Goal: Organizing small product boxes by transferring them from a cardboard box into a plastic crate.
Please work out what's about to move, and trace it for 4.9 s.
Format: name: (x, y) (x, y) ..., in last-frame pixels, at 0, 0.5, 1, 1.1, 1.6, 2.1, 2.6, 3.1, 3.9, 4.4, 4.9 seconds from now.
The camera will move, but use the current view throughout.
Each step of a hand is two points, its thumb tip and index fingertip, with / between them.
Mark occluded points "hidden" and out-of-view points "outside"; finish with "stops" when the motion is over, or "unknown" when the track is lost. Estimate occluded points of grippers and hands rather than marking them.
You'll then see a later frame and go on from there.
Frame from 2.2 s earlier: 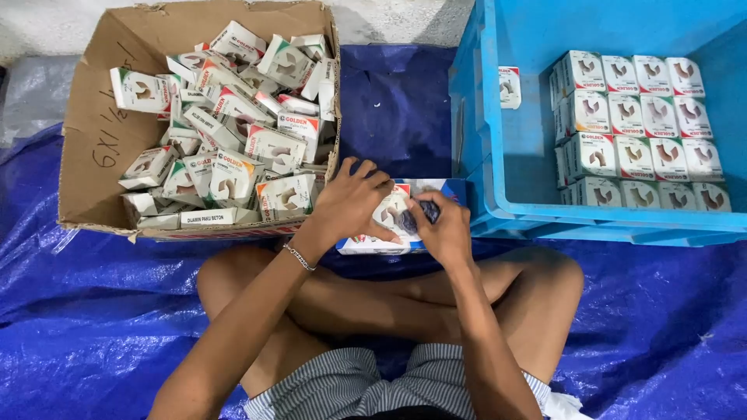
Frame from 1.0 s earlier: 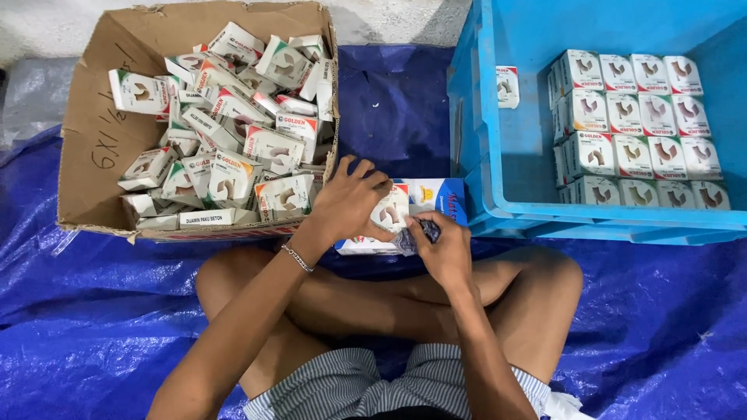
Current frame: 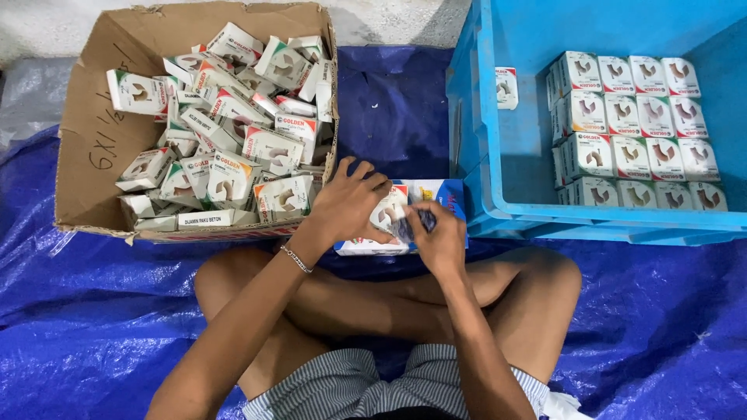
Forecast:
small white product box with red corner: (390, 212) (389, 213) (391, 214) (391, 214) (389, 213) (390, 213) (390, 214) (383, 215) (404, 174) (496, 116) (570, 65)
dark blue-grey patterned cloth: (414, 224) (415, 219) (415, 214) (415, 202) (417, 233) (415, 206) (415, 203) (418, 202) (404, 204) stops
left hand: (391, 237)/(387, 189) (392, 238)/(388, 189) (391, 238)/(388, 189) (391, 240)/(388, 190) (391, 237)/(388, 188) (390, 241)/(387, 190) (399, 243)/(389, 183) (379, 246)/(368, 187) (398, 211)/(386, 138) (485, 155)/(480, 74) (552, 96)/(554, 32)
right hand: (406, 207)/(408, 206) (407, 202)/(414, 200) (407, 198)/(414, 196) (408, 185)/(414, 186) (405, 218)/(411, 216) (405, 188)/(413, 190) (423, 198)/(420, 180) (422, 202)/(427, 185) (401, 231)/(412, 144) (519, 151)/(518, 69) (587, 84)/(584, 27)

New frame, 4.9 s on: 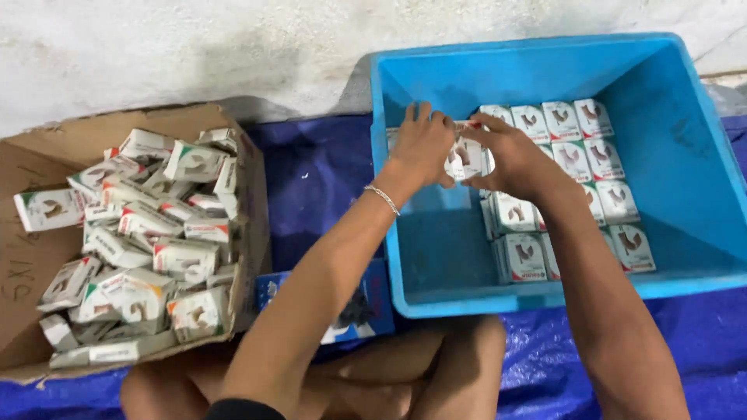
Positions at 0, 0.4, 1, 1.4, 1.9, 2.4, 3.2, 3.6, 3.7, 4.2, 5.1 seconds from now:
small white product box with orange and green corners: (198, 315) (198, 315) (198, 315) (198, 315) (198, 315) (198, 315) (198, 315) (198, 315) (198, 315) (210, 304) (248, 315)
left hand: (450, 185)/(441, 126) (463, 174)/(453, 130) (452, 168)/(444, 148) (453, 166)/(447, 148) (450, 168)/(445, 163) (454, 228)/(442, 213) (379, 307)/(365, 293) (261, 318)/(254, 307) (228, 312)/(231, 303) (195, 327)/(200, 299) (231, 324)/(233, 293)
right hand: (471, 185)/(459, 132) (476, 169)/(467, 133) (474, 153)/(461, 136) (474, 149)/(474, 150) (465, 161)/(468, 154) (458, 224)/(465, 220) (396, 288)/(412, 287) (255, 324)/(271, 318) (206, 335)/(217, 331) (195, 333)/(221, 331) (240, 304)/(247, 289)

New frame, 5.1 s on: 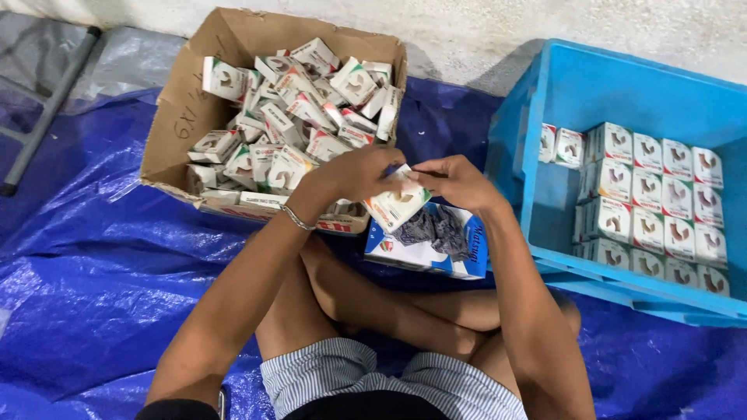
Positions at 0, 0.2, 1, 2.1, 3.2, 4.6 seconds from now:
dark blue-grey patterned cloth: (435, 229) (435, 229) (432, 227) (454, 222) (425, 223) (424, 224)
small white product box with orange and green corners: (397, 198) (416, 215) (407, 222) (422, 232) (416, 237) (415, 234)
left hand: (404, 189)/(403, 171) (409, 248)/(422, 191) (395, 245)/(405, 195) (411, 257)/(421, 202) (409, 251)/(415, 201) (412, 254)/(415, 205)
right hand: (415, 177)/(411, 173) (419, 192)/(418, 190) (419, 243)/(434, 209) (454, 226)/(458, 199) (415, 225)/(419, 208) (422, 217)/(426, 210)

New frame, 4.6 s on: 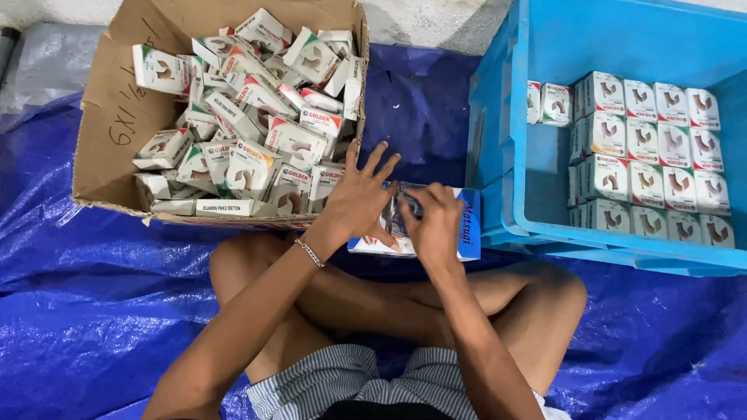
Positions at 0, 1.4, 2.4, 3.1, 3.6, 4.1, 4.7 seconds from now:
dark blue-grey patterned cloth: (406, 210) (419, 205) (408, 214) (407, 216) (424, 204) (425, 232) (417, 230)
right hand: (402, 203)/(405, 196) (417, 198)/(423, 188) (400, 219)/(405, 210) (399, 217)/(405, 206) (426, 196)/(430, 191) (425, 224)/(432, 219) (409, 230)/(414, 223)

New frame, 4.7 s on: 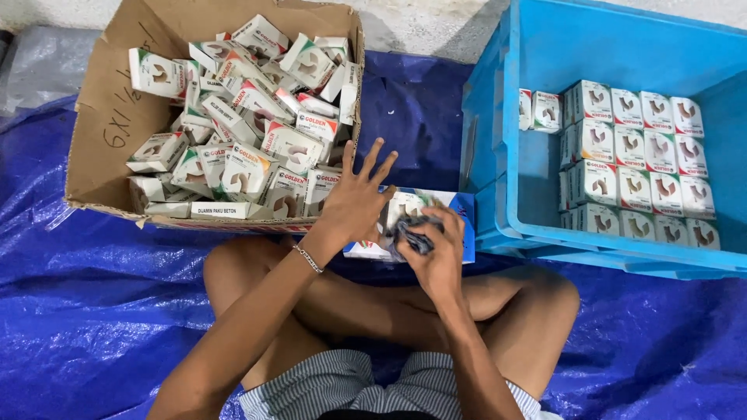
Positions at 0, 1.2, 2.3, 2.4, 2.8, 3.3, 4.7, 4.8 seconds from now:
dark blue-grey patterned cloth: (412, 232) (418, 240) (420, 226) (421, 210) (423, 229) (422, 200) (420, 241) (424, 215)
left hand: (384, 236)/(391, 190) (389, 250)/(390, 192) (395, 249)/(389, 191) stops
right hand: (404, 232)/(409, 225) (425, 238)/(434, 239) (417, 219)/(432, 218) (419, 202)/(434, 199) (419, 224)/(431, 225) (424, 192)/(434, 195) (418, 237)/(431, 240) (423, 210)/(434, 215)

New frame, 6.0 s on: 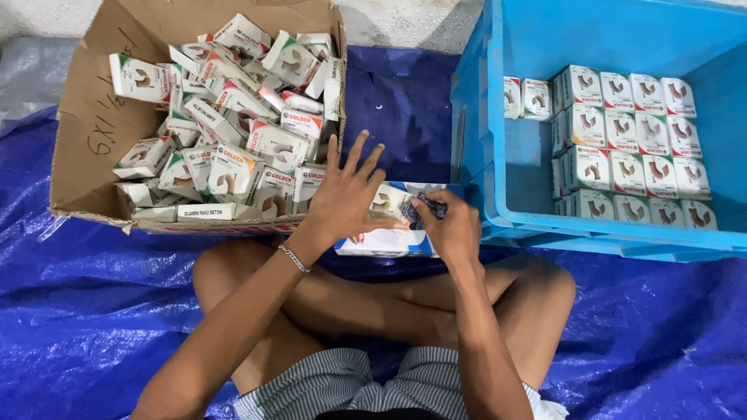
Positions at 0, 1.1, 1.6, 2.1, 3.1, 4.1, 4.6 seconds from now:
dark blue-grey patterned cloth: (421, 210) (423, 199) (418, 236) (417, 194) (421, 218) (420, 227) (418, 200)
left hand: (408, 226)/(382, 175) (394, 237)/(382, 191) (393, 234)/(382, 190) stops
right hand: (415, 200)/(427, 197) (411, 190)/(420, 193) (408, 225)/(418, 228) (408, 182)/(418, 184) (407, 206)/(418, 211) (408, 217)/(422, 215) (406, 190)/(412, 192)

